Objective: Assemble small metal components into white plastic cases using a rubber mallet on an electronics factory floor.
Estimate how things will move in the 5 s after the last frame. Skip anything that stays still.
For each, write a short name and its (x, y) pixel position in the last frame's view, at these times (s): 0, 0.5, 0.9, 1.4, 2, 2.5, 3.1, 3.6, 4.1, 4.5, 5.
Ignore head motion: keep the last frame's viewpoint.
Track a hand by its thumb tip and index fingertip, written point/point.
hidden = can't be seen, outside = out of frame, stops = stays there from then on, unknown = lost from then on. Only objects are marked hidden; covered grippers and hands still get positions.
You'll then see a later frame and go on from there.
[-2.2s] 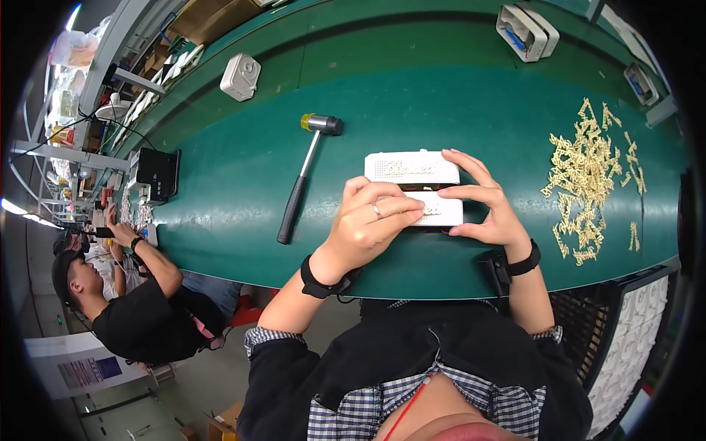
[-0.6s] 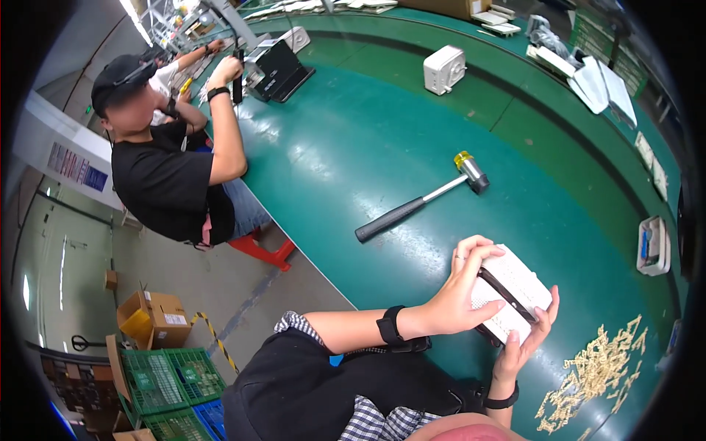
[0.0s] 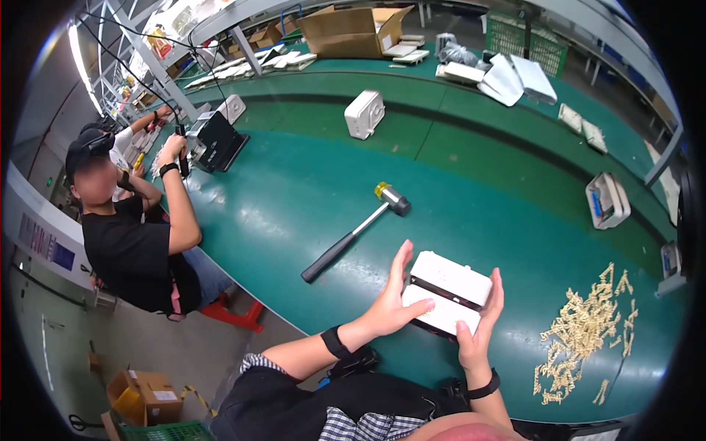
rubber mallet with yellow and black head: (362, 227) (362, 227) (365, 226) (356, 234) (420, 258) (414, 271) (373, 237) (416, 239) (416, 256) (420, 254) (405, 241)
white plastic case: (440, 311) (443, 274) (434, 271) stops
white plastic case: (451, 278) (457, 241) (461, 235) (469, 227) (470, 229) (458, 227) (454, 230) (469, 233) (461, 230) (456, 228) (453, 227)
gold metal script logo: (443, 309) (447, 272) (436, 268) stops
left hand: (431, 302)/(409, 243) (422, 246)/(421, 216) (348, 254)/(337, 250) (346, 266)/(345, 281) (380, 302)/(380, 308) (380, 292)/(374, 300) (354, 271)/(356, 283) (386, 289)/(375, 295) (384, 297)/(376, 305) (391, 290)/(379, 300) (375, 289)/(368, 300)
right hand: (457, 320)/(489, 278) (470, 273)/(496, 236) (485, 266)/(487, 241) (497, 253)/(507, 232) (486, 261)/(501, 235) (473, 263)/(489, 233) (470, 263)/(486, 234) (483, 266)/(498, 242) unknown

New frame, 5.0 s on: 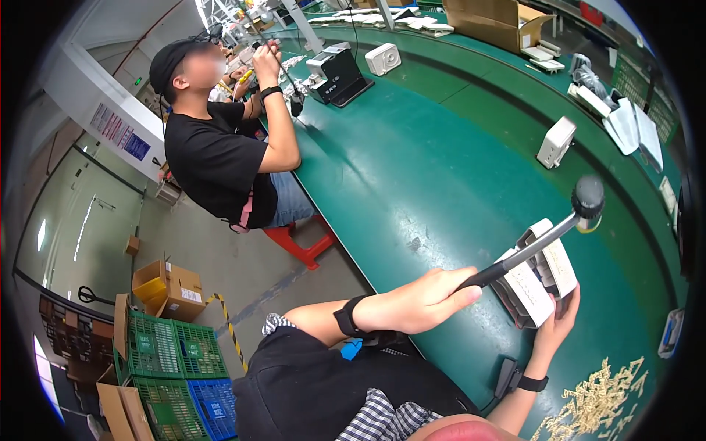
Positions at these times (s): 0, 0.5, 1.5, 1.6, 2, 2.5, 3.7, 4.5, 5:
rubber mallet with yellow and black head: (521, 257) (520, 281) (408, 260) (440, 268) (450, 258) (428, 257) (470, 207) stops
white plastic case: (523, 290) (523, 290) (514, 277) (513, 281) (511, 275) (512, 275) (543, 267) (655, 256) (655, 256)
white plastic case: (550, 259) (549, 256) (539, 247) (537, 251) (537, 249) (538, 247) (569, 248) (662, 279) (662, 279)
white plastic case: (556, 142) (556, 142) (556, 142) (556, 142) (556, 142) (556, 142) (556, 142) (556, 142) (610, 190)
gold metal script logo: (529, 289) (529, 289) (524, 277) (522, 285) (521, 276) (523, 276) hidden hidden hidden
left hand: (481, 292)/(466, 299) (482, 297)/(466, 302) (394, 298)/(395, 308) (418, 310)/(406, 312) (409, 281)/(397, 288) (414, 301)/(402, 303) (468, 146)/(469, 152) (455, 139)/(456, 150) (455, 140)/(454, 151)
right hand: (552, 297)/(573, 280) (551, 294)/(573, 276) (513, 297)/(544, 290) (509, 299)/(540, 292) (508, 296)/(540, 289) (511, 295)/(539, 289) (546, 283)/(565, 272) (633, 194)/(653, 191) (608, 185)/(623, 180)

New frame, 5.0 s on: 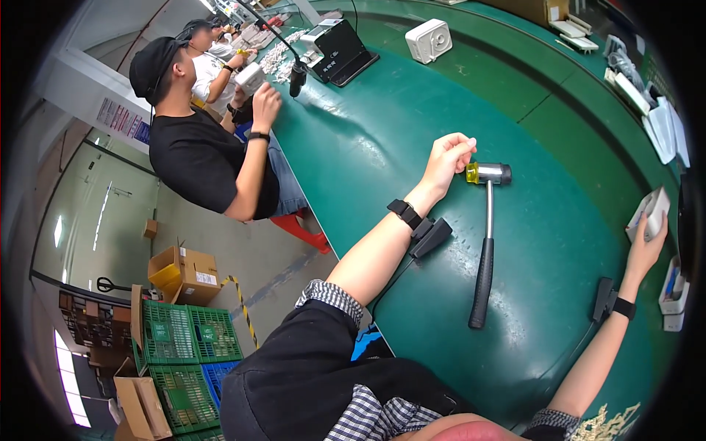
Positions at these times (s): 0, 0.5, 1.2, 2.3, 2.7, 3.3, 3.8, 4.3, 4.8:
white plastic case: (648, 216) (651, 222) (646, 215) (531, 307) (507, 351) (491, 373) (508, 365) (511, 363) (504, 358)
gold metal script logo: hidden hidden hidden hidden hidden (532, 391) (506, 384) (510, 379) (503, 369)
right hand: (648, 214)/(664, 211) (652, 218)/(668, 219) (663, 240)/(673, 220) outside outside (525, 361)/(530, 357) (516, 377)/(537, 354) (507, 374)/(527, 355) (512, 377)/(518, 361)

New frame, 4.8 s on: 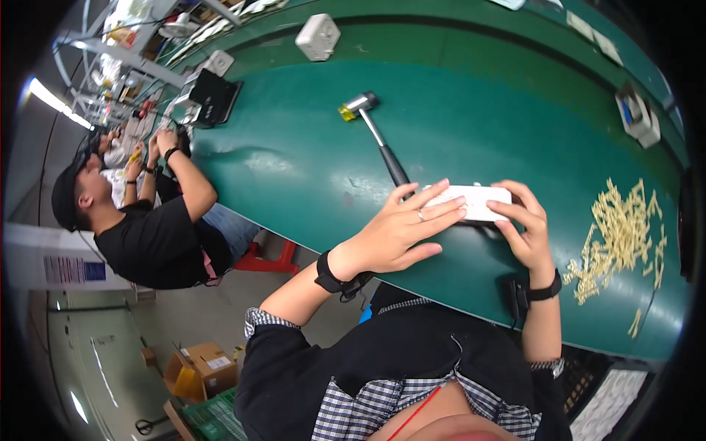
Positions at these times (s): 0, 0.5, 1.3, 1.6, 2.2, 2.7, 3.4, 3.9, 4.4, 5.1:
white plastic case: (468, 205) (497, 187) (494, 197) stops
white plastic case: (318, 36) (324, 37) (448, 99) (457, 121) (481, 134) (469, 160) (548, 160) (520, 156) (529, 156) (513, 158)
gold metal script logo: (466, 203) (498, 179) (499, 193) stops
gold metal script logo: hidden hidden hidden hidden (610, 195) (561, 134) (472, 145) (479, 152) stops
left hand: (437, 244)/(458, 216) (337, 48)/(305, 43) (452, 129)/(435, 105) (483, 144)/(465, 117) (489, 139)/(477, 99) (480, 166)/(471, 120) (488, 169)/(490, 140) (475, 157)/(475, 148) (454, 161)/(485, 152) (437, 169)/(480, 151)
right hand: (497, 222)/(489, 206) (536, 208)/(532, 185) (608, 209)/(612, 210) (607, 198)/(610, 201) (607, 189)/(610, 186) (583, 158)/(584, 146) (511, 164)/(512, 146) (514, 172)/(506, 147) (513, 175)/(498, 156) (502, 171)/(499, 155)

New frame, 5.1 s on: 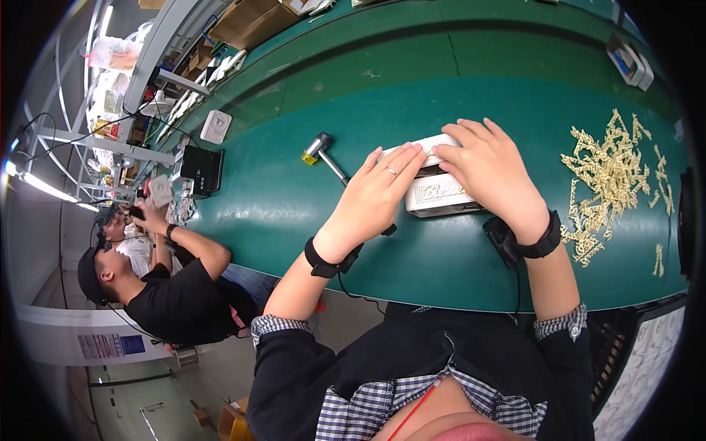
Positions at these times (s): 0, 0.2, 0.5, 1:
left hand: (389, 183)/(422, 153) (393, 182)/(427, 151) (389, 182)/(417, 148) (425, 198)/(419, 157)

